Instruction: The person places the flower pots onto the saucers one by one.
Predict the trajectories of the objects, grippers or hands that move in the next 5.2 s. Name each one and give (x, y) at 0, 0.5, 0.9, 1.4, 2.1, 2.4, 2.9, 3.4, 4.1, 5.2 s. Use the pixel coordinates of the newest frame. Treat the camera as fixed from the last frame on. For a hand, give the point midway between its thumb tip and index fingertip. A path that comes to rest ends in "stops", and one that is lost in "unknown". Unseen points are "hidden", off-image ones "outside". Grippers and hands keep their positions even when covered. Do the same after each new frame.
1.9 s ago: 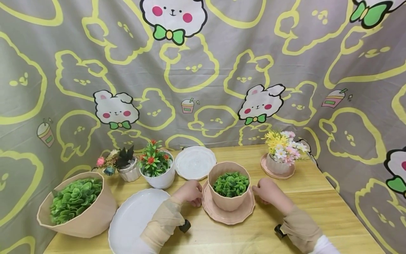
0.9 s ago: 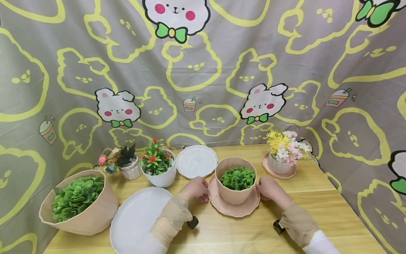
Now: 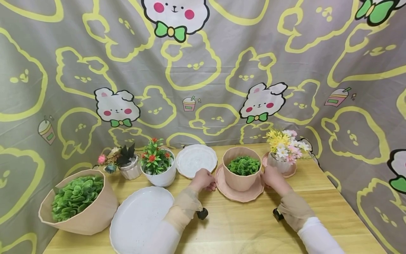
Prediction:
left hand: (215, 182) (217, 178) (218, 176) (217, 174) (208, 174) (203, 175) (192, 175) (182, 173) (166, 184) (148, 179)
right hand: (264, 179) (265, 174) (263, 172) (264, 171) (259, 184) (254, 189) (246, 193) (242, 194) (236, 195) (207, 190)

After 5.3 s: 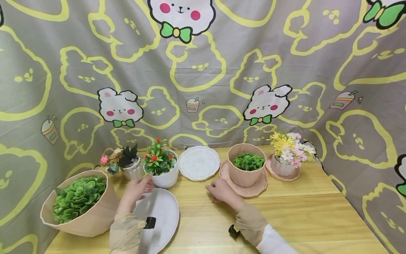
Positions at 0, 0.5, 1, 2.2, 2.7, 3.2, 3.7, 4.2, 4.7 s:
white pot with red flowers: (162, 167) (162, 167) (162, 167) (161, 167) (160, 165) (162, 161) (169, 156) (180, 154) (190, 154)
left hand: (151, 180) (147, 177) (145, 174) (144, 175) (144, 172) (145, 166) (153, 161) (164, 159) (175, 158)
right hand: (209, 192) (205, 187) (205, 184) stops

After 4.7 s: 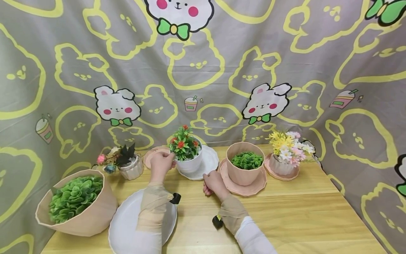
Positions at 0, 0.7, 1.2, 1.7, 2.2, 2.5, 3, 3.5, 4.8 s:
left hand: (172, 157) (179, 156) (181, 154) (183, 153) (178, 153) (173, 154) (165, 158) (156, 162) (112, 163)
right hand: (204, 182) (204, 181) (204, 182) (204, 182) (204, 182) (204, 182) (204, 181) (202, 182) (185, 193)

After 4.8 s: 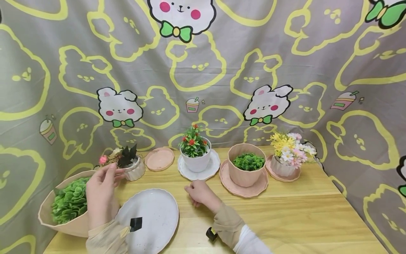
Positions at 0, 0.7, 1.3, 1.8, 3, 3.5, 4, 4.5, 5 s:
left hand: (115, 164) (118, 164) (122, 165) (128, 170) (129, 168) (129, 168) (130, 167) stops
right hand: (187, 194) (181, 193) (177, 187) (172, 184) (168, 178) (165, 177) (163, 175) (164, 173) (164, 171)

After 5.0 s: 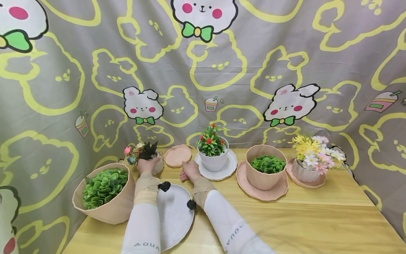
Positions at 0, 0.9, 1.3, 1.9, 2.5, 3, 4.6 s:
small ribbed pot with dark leaves and flowers: (152, 162) (151, 163) (151, 162) (152, 151) (164, 146) (172, 150) (176, 151)
left hand: (151, 160) (153, 161) (152, 161) (155, 151) (166, 145) (174, 147) (176, 151)

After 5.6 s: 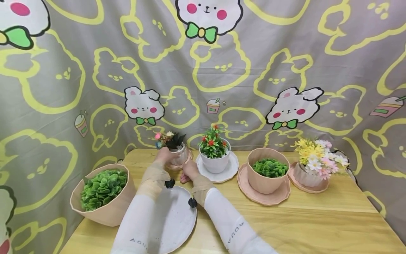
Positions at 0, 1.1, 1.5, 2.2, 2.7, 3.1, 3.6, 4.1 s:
left hand: (174, 155) (173, 158) (172, 161) (152, 160) (131, 161) (103, 168) (82, 174) (71, 181)
right hand: (183, 169) (183, 166) (187, 171) (193, 187) (190, 197) (191, 197) (190, 199) (192, 201)

